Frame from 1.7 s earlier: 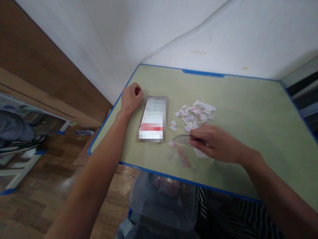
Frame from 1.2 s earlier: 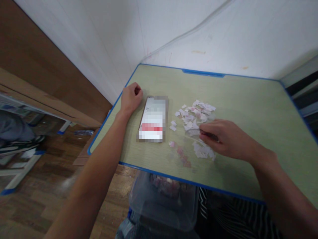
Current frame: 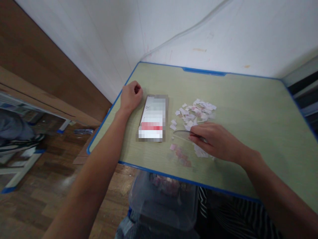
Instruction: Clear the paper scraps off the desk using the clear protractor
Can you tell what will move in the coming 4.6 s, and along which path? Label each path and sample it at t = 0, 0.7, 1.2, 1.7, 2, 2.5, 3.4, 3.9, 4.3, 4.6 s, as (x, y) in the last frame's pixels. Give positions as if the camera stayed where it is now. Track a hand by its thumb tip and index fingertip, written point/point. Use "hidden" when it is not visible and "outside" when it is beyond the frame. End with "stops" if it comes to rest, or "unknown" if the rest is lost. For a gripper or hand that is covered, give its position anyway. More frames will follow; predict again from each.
clear plastic protractor: (185, 136) (185, 136) (191, 143) (190, 137) (185, 143) (188, 145) (189, 143) (188, 143) (190, 141) (191, 138)
right hand: (192, 136)/(200, 144) (192, 137)/(201, 144) (197, 142)/(206, 149) (196, 137)/(205, 145) (191, 143)/(198, 152) (195, 142)/(203, 150) (195, 142)/(202, 150) (195, 142)/(204, 150) (196, 140)/(204, 148) (196, 138)/(204, 146)

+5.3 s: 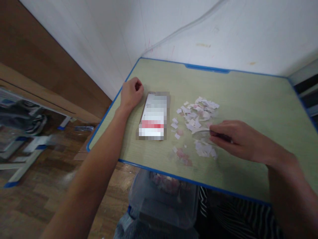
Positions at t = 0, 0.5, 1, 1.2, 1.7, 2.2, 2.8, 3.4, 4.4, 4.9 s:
clear plastic protractor: (204, 136) (212, 136) (196, 132) (196, 139) (200, 144) (199, 145) (199, 139) (200, 136) (230, 150) (200, 149)
small pile of white paper scraps: (205, 149) (205, 149) (205, 149) (205, 149) (205, 149) (205, 149) (205, 149) (205, 149) (222, 158) hidden
right hand: (206, 136)/(215, 144) (213, 135)/(224, 143) (201, 134)/(212, 141) (201, 138)/(212, 146) (204, 143)/(215, 150) (205, 144)/(215, 152) (204, 139)/(212, 147) (205, 136)/(214, 144) (235, 149)/(241, 158) (205, 153)/(213, 166)

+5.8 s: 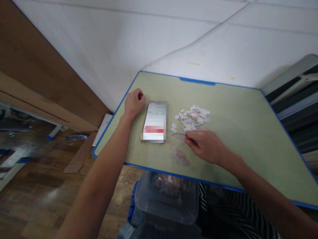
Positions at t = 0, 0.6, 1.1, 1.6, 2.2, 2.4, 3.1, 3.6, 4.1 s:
clear plastic protractor: (180, 139) (192, 149) (170, 164) (185, 159) (185, 126) (186, 129) (189, 136) (190, 136) (184, 148)
small pile of pink paper scraps: (180, 156) (180, 156) (168, 178) (169, 185) stops
right hand: (187, 140)/(191, 146) (196, 152)/(202, 160) (175, 163)/(179, 167) (191, 160)/(196, 168) (190, 129)/(195, 134) (189, 129)/(196, 134) (194, 135)/(203, 140) (194, 138)/(202, 143) (189, 145)/(197, 150)

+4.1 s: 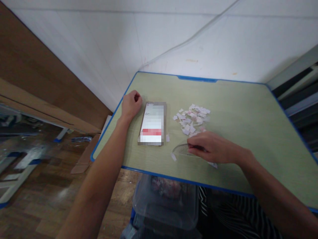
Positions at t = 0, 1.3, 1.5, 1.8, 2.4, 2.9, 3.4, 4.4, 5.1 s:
clear plastic protractor: (183, 150) (196, 152) (196, 143) (183, 151) (184, 145) (183, 136) (184, 146) (182, 178) (225, 166)
small pile of white paper scraps: (213, 164) (213, 164) (213, 164) (213, 164) (213, 164) (213, 164) (213, 164) (213, 164) (228, 171)
right hand: (188, 147)/(197, 152) (199, 150)/(209, 154) (198, 142)/(209, 147) (186, 147)/(194, 153) (188, 144)/(196, 149) (187, 137)/(197, 141) (189, 147)/(201, 152) (188, 177)/(194, 183) (237, 165)/(224, 166)

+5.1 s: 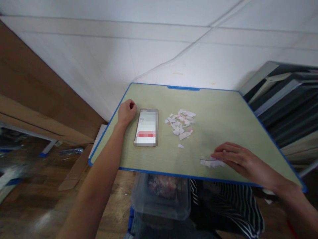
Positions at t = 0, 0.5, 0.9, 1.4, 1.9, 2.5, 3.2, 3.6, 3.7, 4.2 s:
clear plastic protractor: (210, 159) (196, 143) (197, 132) (195, 139) (199, 145) (197, 135) (200, 135) (201, 131) (201, 134) (205, 139)
right hand: (219, 156)/(209, 160) (202, 141)/(201, 146) (198, 134)/(194, 130) (201, 139)/(196, 138) (202, 146)/(198, 147) (203, 138)/(202, 138) (204, 136)/(203, 136) (205, 134)/(205, 134) (205, 137)/(205, 137) (207, 140)/(208, 141)

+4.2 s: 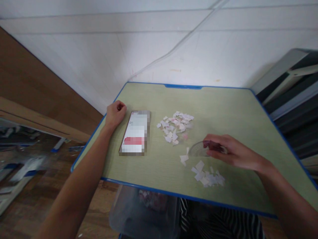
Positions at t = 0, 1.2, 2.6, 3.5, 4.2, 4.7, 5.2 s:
clear plastic protractor: (201, 149) (199, 139) (200, 147) (201, 140) (207, 181) (218, 150) (221, 189)
small pile of white paper scraps: (208, 175) (208, 175) (208, 175) (208, 175) (217, 186) (218, 183) (218, 210)
right hand: (203, 150)/(204, 151) (202, 143)/(205, 144) (202, 148)/(205, 151) (204, 143)/(206, 145) (205, 170)/(210, 178) (220, 154)/(210, 144) (228, 191)/(212, 176)

